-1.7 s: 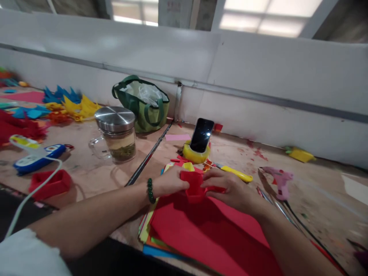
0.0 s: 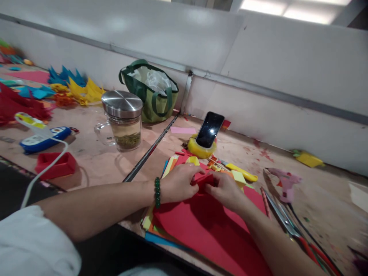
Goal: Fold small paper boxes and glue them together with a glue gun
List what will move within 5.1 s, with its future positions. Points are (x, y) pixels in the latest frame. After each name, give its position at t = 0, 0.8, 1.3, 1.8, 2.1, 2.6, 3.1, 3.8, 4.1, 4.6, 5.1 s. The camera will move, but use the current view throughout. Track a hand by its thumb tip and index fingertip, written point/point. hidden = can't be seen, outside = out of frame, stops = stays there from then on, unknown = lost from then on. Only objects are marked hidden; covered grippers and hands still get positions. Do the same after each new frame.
small red folded paper box: (204, 182) (200, 182) (199, 183) (200, 183) (202, 185) (199, 181) (197, 180) (197, 183) (199, 186) (198, 185) (200, 170)
left hand: (196, 184)/(206, 175) (194, 185)/(200, 183) (193, 184)/(196, 184) (194, 185)/(202, 184) (195, 187)/(203, 184) (193, 184)/(200, 184) (191, 184)/(198, 183) (193, 187)/(199, 186) (192, 188)/(195, 189) (192, 189)/(199, 188) (200, 164)/(206, 162)
right hand: (206, 187)/(201, 188) (204, 179)/(207, 180) (207, 181)/(206, 182) (207, 177)/(206, 178) (210, 177)/(206, 177) (207, 181)/(207, 176) (210, 184)/(205, 186) (212, 189)/(197, 187) (212, 194)/(199, 195) (207, 186)/(201, 188) (215, 180)/(214, 176)

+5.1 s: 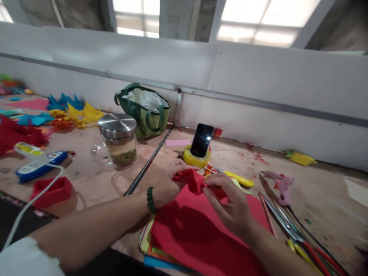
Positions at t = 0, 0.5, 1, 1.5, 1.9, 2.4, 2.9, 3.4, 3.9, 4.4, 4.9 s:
small red folded paper box: (193, 181) (200, 190) (199, 191) (201, 189) (201, 189) (199, 190) (198, 188) (198, 187) (196, 188) (194, 191) (197, 193)
left hand: (192, 175)/(198, 172) (195, 185)/(201, 178) (192, 192)/(204, 177) (191, 192)/(205, 178) (189, 191)/(204, 177) (190, 190)/(203, 178) (195, 189)/(205, 176) (192, 188)/(205, 173) (188, 190)/(203, 175) (191, 189)/(199, 184) (197, 192)/(200, 188)
right hand: (207, 190)/(206, 186) (209, 210)/(215, 194) (209, 201)/(213, 205) (211, 200)/(211, 201) (213, 196)/(209, 198) (210, 191)/(208, 188) (205, 182)/(205, 182) (203, 184)/(204, 183) (204, 190)/(203, 183) (201, 191)/(196, 185) (198, 195)/(199, 192)

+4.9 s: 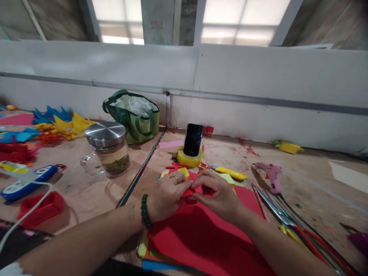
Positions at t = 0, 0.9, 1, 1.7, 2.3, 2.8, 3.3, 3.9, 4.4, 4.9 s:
left hand: (190, 191)/(193, 186) (186, 194)/(198, 178) (186, 194)/(198, 176) (189, 194)/(194, 175) (185, 196)/(187, 195) (188, 199)/(190, 197) (184, 196)/(188, 201) (186, 197)/(185, 202) (183, 193)/(189, 195) (187, 198)/(190, 199)
right hand: (191, 194)/(191, 190) (192, 195)/(191, 198) (191, 194)/(191, 193) (199, 201)/(191, 198) (196, 204)/(187, 201) (193, 203)/(190, 206) (195, 198)/(192, 201) (197, 199)/(193, 201) (194, 198)/(190, 196) (196, 198)/(195, 199)

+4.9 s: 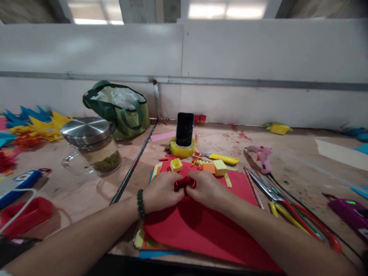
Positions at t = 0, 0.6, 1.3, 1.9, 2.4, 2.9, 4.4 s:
small red folded paper box: (185, 183) (179, 172) (179, 176) (179, 180) (182, 179) (182, 178) (184, 184)
left hand: (181, 188)/(185, 188) (175, 169)/(181, 167) (181, 172)/(183, 172) (183, 176)/(183, 176) (179, 184)/(178, 152) (183, 183)/(186, 185) (179, 187)/(179, 190)
right hand: (190, 186)/(189, 188) (201, 155)/(194, 157) (187, 170)/(187, 174) (188, 174)/(189, 178) (183, 185)/(182, 180) (186, 179)/(185, 183) (189, 185)/(184, 181)

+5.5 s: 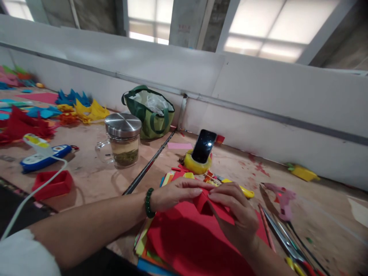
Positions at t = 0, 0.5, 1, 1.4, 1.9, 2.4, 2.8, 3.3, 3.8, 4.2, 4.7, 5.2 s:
small red folded paper box: (207, 203) (211, 198) (203, 199) (198, 205) (195, 205) (195, 202) (195, 200) (193, 206) (193, 208) (191, 199) (191, 202) (193, 205)
left hand: (205, 193)/(216, 187) (206, 192)/(204, 198) (195, 200)/(193, 202) (188, 203)/(191, 204) (190, 208)/(190, 207) (190, 204)/(189, 211) (190, 201)/(190, 209) (189, 201)/(188, 211) (192, 195)/(192, 206) (195, 177)/(203, 188) (194, 178)/(202, 189) (197, 178)/(212, 198)
right hand: (212, 200)/(209, 199) (207, 194)/(204, 198) (198, 198)/(198, 206) (199, 204)/(200, 205) (197, 204)/(197, 208) (199, 201)/(194, 202) (200, 199)/(194, 200) (192, 202)/(197, 205) (195, 202)/(194, 207) (202, 197)/(197, 201) (201, 201)/(193, 201) (203, 203)/(193, 200)

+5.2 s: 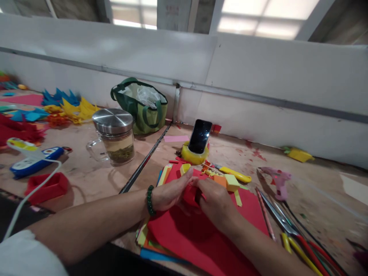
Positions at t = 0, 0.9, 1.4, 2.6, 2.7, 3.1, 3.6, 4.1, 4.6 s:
small red folded paper box: (191, 195) (195, 194) (197, 187) (197, 184) (197, 184) (196, 184) (197, 185) (200, 180) (203, 199)
left hand: (194, 168)/(210, 186) (200, 182)/(206, 189) (199, 201)/(205, 171) (190, 190)/(206, 171) (190, 190)/(205, 171) (187, 190)/(205, 170) (193, 193)/(207, 175) (205, 193)/(208, 176) (210, 222)/(212, 205)
right hand: (202, 191)/(191, 190) (201, 189)/(194, 189) (202, 188)/(193, 181) (206, 176)/(211, 191) (206, 177)/(209, 190) (203, 181)/(204, 190) (204, 185)/(202, 190) (238, 178)/(233, 167) (208, 213)/(210, 206)

